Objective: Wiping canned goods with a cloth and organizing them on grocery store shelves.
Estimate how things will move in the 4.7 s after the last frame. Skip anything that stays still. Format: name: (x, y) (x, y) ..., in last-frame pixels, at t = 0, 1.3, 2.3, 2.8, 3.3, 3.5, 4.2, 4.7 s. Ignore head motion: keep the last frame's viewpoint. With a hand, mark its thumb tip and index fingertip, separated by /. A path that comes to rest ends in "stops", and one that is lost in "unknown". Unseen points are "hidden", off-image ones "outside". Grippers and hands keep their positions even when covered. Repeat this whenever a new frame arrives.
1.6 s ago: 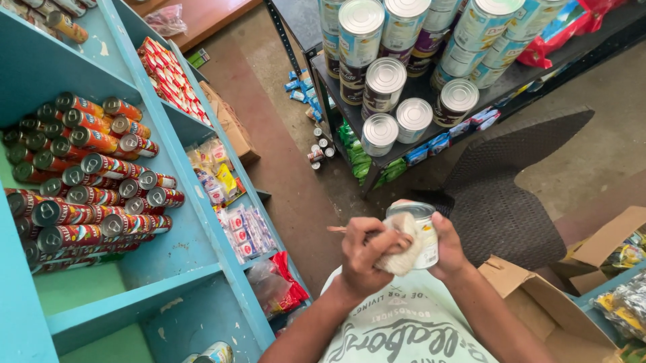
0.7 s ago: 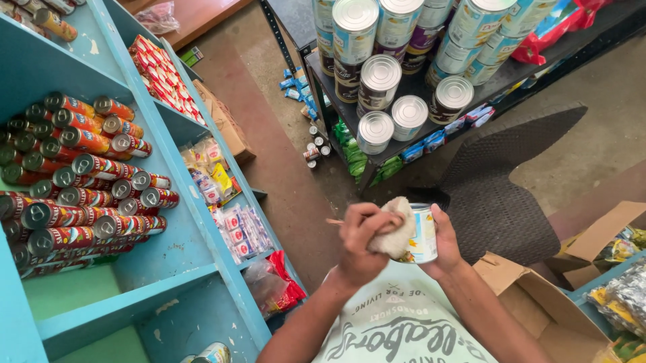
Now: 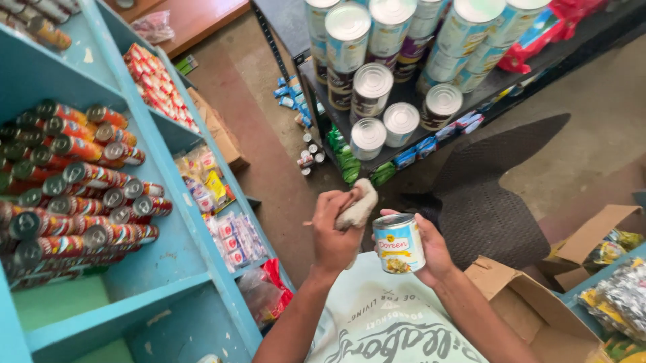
beige striped cloth: (358, 206) (420, 267) (408, 244) (421, 265) (436, 275) (443, 278) (439, 271) (421, 236)
blue and white Doreen can: (399, 244) (420, 232) (409, 260) (414, 243) (423, 239) (424, 241) (428, 243) (413, 267)
left hand: (364, 216)/(355, 193) (423, 265)/(425, 257) (412, 249)/(412, 240) (428, 268)/(423, 260) (443, 278)/(437, 268) (446, 281)/(444, 269) (444, 272)/(441, 260) (423, 236)/(423, 227)
right hand: (417, 217)/(383, 212) (441, 211)/(404, 207) (423, 229)/(392, 231) (434, 224)/(401, 227) (451, 213)/(408, 219) (448, 218)/(411, 217) (451, 221)/(411, 225) (430, 234)/(403, 231)

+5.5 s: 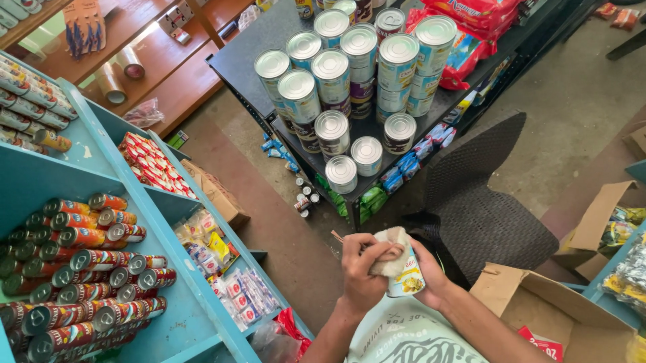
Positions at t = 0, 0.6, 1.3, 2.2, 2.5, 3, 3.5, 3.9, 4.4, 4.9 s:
beige striped cloth: (391, 252) (410, 280) (415, 287) (416, 281) (391, 252) (414, 284) (389, 251) (407, 281) (418, 282) (354, 266)
blue and white Doreen can: (404, 272) (404, 260) (410, 256) (413, 257) (404, 272) (409, 259) (404, 269) (404, 264) (406, 257) (397, 270)
left hand: (396, 257)/(394, 247) (409, 283)/(411, 272) (415, 291)/(418, 277) (418, 284)/(419, 270) (394, 259)/(394, 246) (415, 288)/(417, 274) (389, 259)/(391, 242) (409, 283)/(408, 273) (415, 283)/(419, 275) (366, 271)/(357, 264)
right hand: (409, 239)/(384, 245) (417, 234)/(393, 253) (427, 227)/(395, 246) (428, 229)/(403, 244) (414, 234)/(384, 242) (424, 233)/(397, 249) (411, 235)/(386, 244) (414, 235)/(395, 258) (422, 232)/(396, 251) (409, 235)/(380, 255)

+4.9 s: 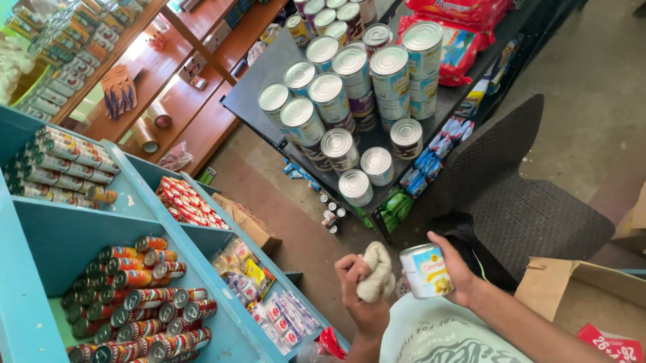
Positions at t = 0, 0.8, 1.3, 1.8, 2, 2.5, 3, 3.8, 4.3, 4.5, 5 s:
beige striped cloth: (376, 272) (411, 274) (429, 286) (425, 286) (424, 280) (412, 275) (349, 271) (396, 268) (364, 265) (333, 274) (381, 259)
blue and white Doreen can: (427, 271) (436, 245) (436, 241) (436, 242) (440, 238) (437, 239) (446, 229) (418, 256) (412, 262) (416, 261) (414, 266)
left hand: (389, 276)/(379, 269) (417, 270)/(407, 261) (430, 285)/(428, 266) (427, 279)/(422, 262) (425, 279)/(425, 260) (418, 272)/(413, 257) (332, 273)/(314, 263) (400, 282)/(398, 267) (366, 268)/(356, 256) (328, 282)/(311, 271) (395, 261)/(375, 240)
right hand: (434, 235)/(408, 259) (449, 238)/(429, 234) (447, 234)/(429, 233) (446, 240)/(428, 236) (453, 236)/(434, 230) (450, 236)/(431, 230) (432, 259)/(445, 204) (415, 274)/(406, 238) (415, 288)/(407, 237) (422, 278)/(411, 228) (414, 261)/(397, 238)

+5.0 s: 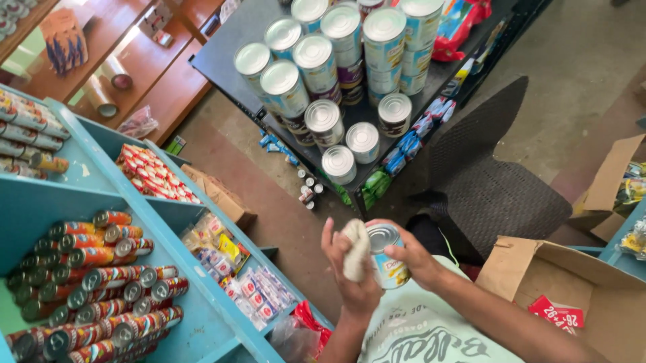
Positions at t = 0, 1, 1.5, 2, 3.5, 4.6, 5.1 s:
blue and white Doreen can: (387, 256) (375, 261) hidden hidden hidden outside hidden
right hand: (387, 252)/(370, 227) (392, 275)/(358, 267) unknown

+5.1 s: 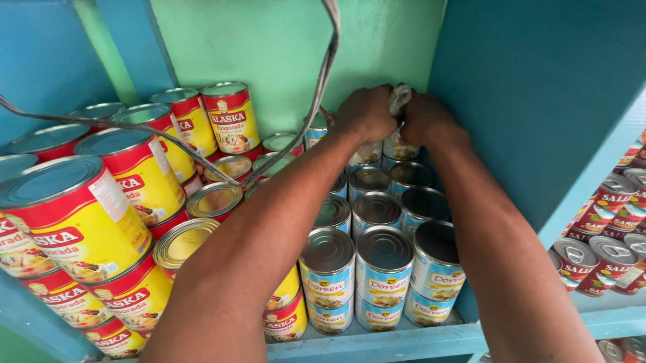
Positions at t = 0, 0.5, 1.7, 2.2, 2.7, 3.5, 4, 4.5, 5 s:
beige striped cloth: (398, 101) (397, 100) outside hidden hidden outside outside outside outside
blue and white Doreen can: (401, 141) (398, 141) (479, 182) hidden hidden hidden hidden hidden hidden
left hand: (394, 118)/(384, 99) (380, 119)/(378, 109) outside unknown
right hand: (399, 133)/(413, 109) (408, 128)/(407, 121) outside outside outside outside outside outside outside

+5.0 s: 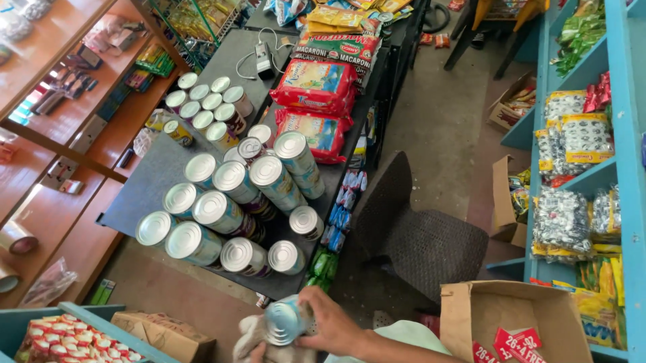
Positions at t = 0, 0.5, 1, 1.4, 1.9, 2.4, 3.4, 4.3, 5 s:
beige striped cloth: (258, 341) (314, 318) (365, 320) (311, 307) (294, 319) (301, 312) (344, 319) (351, 324) (335, 336)
blue and white Doreen can: (288, 320) (377, 333) (375, 329) (359, 314) (343, 314) (318, 330) (342, 326) stops
left hand: (283, 321)/(281, 309) (327, 323)/(312, 295) (366, 337)/(368, 316) (316, 313)/(317, 296) (281, 292)/(292, 292) (303, 313)/(304, 299) (341, 326)/(345, 314) (347, 337)/(351, 322) (337, 346)/(339, 334)
right hand: (300, 344)/(296, 304) (366, 360)/(366, 315) (366, 343)/(375, 307) (356, 336)/(378, 293) (354, 338)/(383, 289) (331, 362)/(346, 310) (345, 347)/(355, 308) (349, 352)/(358, 310) (353, 351)/(361, 303)

